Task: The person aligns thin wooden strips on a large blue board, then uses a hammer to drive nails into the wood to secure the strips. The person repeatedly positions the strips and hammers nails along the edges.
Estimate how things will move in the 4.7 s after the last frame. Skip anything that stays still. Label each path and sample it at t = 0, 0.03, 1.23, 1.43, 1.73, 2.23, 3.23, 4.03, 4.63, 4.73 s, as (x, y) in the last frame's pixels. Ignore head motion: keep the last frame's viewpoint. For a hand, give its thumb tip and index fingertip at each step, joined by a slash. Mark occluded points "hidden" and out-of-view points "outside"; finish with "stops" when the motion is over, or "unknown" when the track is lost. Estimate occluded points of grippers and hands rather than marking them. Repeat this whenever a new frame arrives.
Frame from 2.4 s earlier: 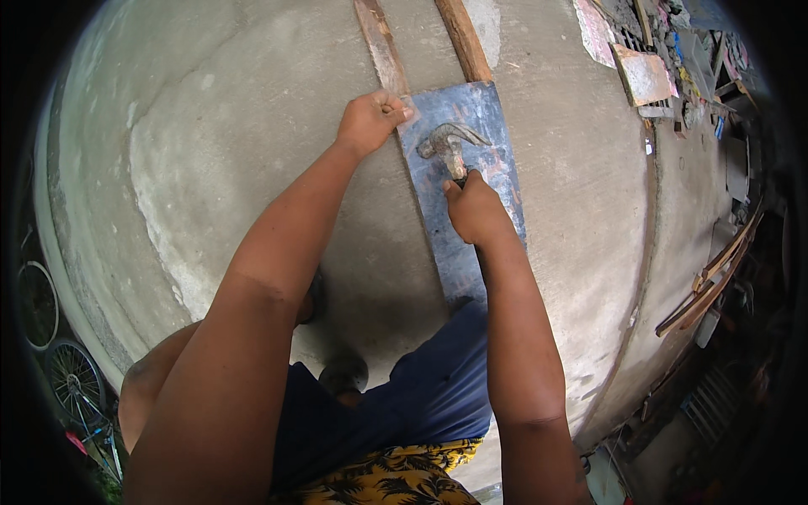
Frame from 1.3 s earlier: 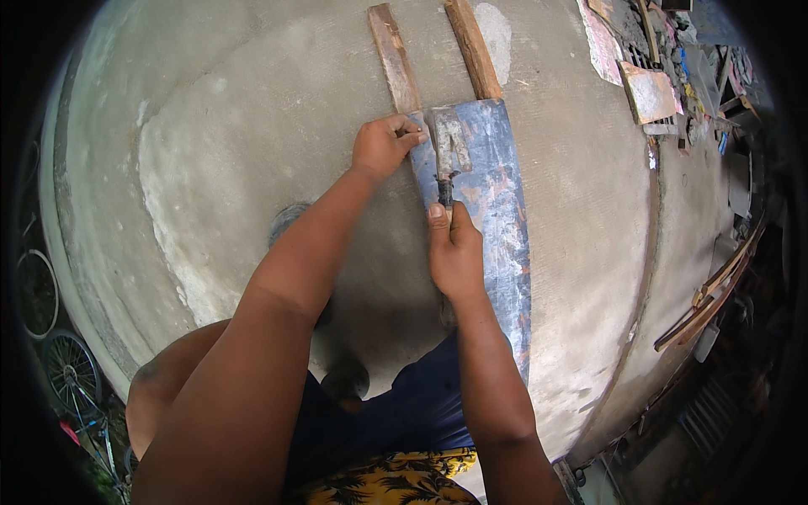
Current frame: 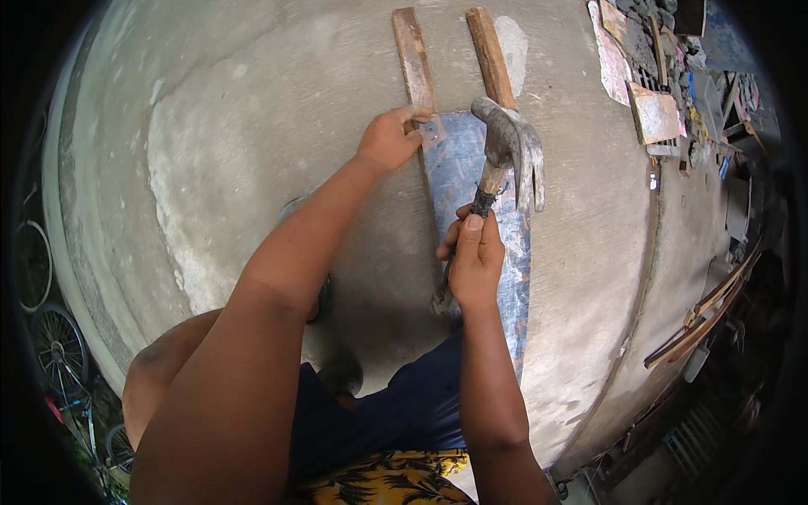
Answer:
claw hammer: (490, 187) (489, 190) (474, 176) (464, 166) (477, 189) (447, 175) (567, 288) stops
left hand: (429, 130)/(423, 122) (427, 126)/(420, 119) (421, 113)/(401, 126) (426, 112)/(407, 128) (423, 117)/(404, 132) (425, 121)/(406, 135) (371, 102)/(349, 106) (757, 290)/(754, 272) (699, 120)/(694, 105) (690, 113)/(691, 101)
right hand: (471, 209)/(454, 220) (468, 211)/(452, 220) (455, 202)/(449, 205) (454, 195)/(447, 210) (454, 211)/(449, 211) (438, 200)/(440, 216) (543, 286)/(549, 288) (528, 301)/(551, 288) (611, 275)/(605, 296) (607, 274)/(603, 297)

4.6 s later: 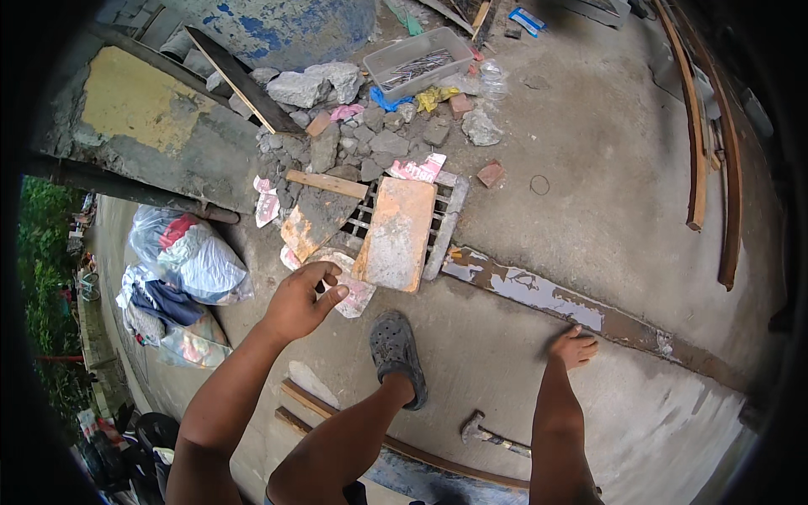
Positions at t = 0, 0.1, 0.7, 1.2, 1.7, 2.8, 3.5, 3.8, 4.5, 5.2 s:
clear plastic tub of nails: (418, 64) (418, 64) (411, 67) (420, 140) (420, 357) (423, 401) stops
left hand: (338, 292)/(327, 276) (369, 212)/(357, 193) (386, 106)/(378, 98) (379, 154)/(367, 149) (415, 429)/(411, 421) (447, 349)/(443, 319) (419, 360)/(422, 352) (425, 350)/(422, 350) (409, 373)/(405, 375) (336, 419)/(324, 418)
right hand: (574, 327)/(592, 339) (568, 333)/(590, 346) (561, 342)/(586, 353) unknown

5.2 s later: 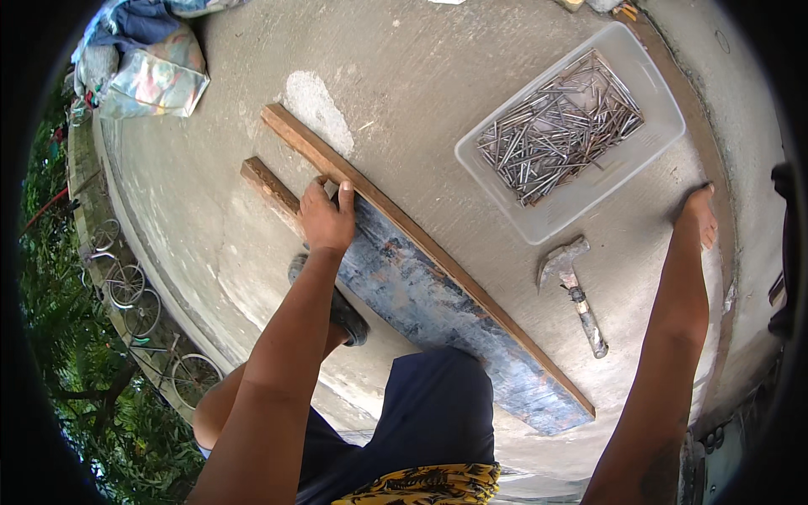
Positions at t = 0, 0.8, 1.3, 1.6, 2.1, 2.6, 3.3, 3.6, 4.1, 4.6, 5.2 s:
claw hammer: (577, 294) (577, 294) (485, 267) (422, 217) (416, 231) (436, 232) (558, 368) (586, 371) (568, 398) (584, 370) (561, 386)
left hand: (347, 184)/(327, 181) (356, 172)/(320, 179) (356, 172)/(328, 178) (355, 171)/(327, 179) (329, 157)/(307, 164) (329, 155)/(311, 162) (331, 154)/(313, 165) (325, 153)/(311, 161) (322, 145)/(310, 154) (315, 130)/(318, 138) (302, 137)/(284, 142)
right hand: (710, 185)/(715, 228) (587, 273)/(604, 258) (493, 291)/(498, 285) (439, 237)/(455, 239) (411, 254)/(423, 249) (427, 258)/(435, 253) (555, 386)/(562, 392) (571, 390)/(574, 397) (553, 409)/(554, 414) (582, 382)/(582, 388) (549, 399)/(555, 399)

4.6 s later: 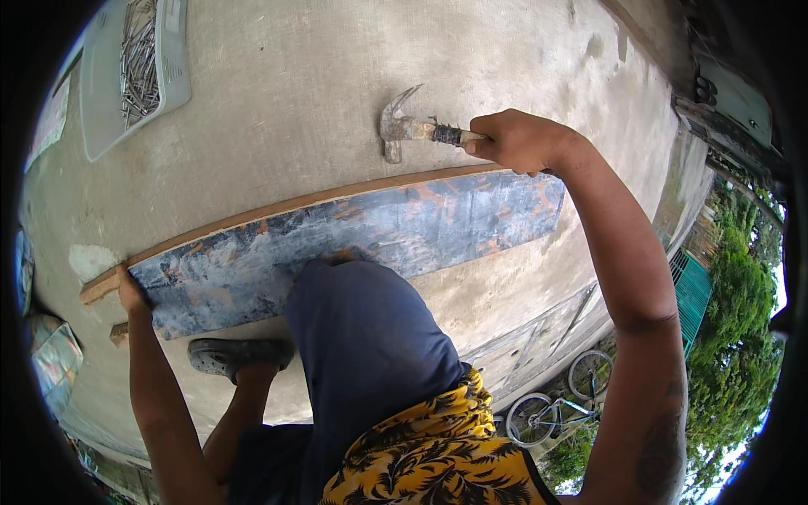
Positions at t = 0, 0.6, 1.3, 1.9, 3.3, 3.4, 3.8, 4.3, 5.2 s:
claw hammer: (443, 134) (452, 178) (445, 257) (442, 264) (435, 279) (423, 262) (447, 271) (449, 277) (423, 249)
left hand: (118, 262)/(133, 262) (113, 276)/(120, 292) (382, 218)/(378, 212) (380, 221)/(375, 214) (380, 208)/(375, 207) (379, 208)/(374, 205) (351, 200)/(351, 193) stops
right hand: (468, 147)/(485, 153) (466, 205)/(479, 196) (439, 282)/(449, 273) (433, 277)/(443, 261) (421, 291)/(428, 276) (420, 286)/(425, 271) (431, 295)/(435, 280) (424, 293)/(429, 281) (419, 275)/(425, 271)

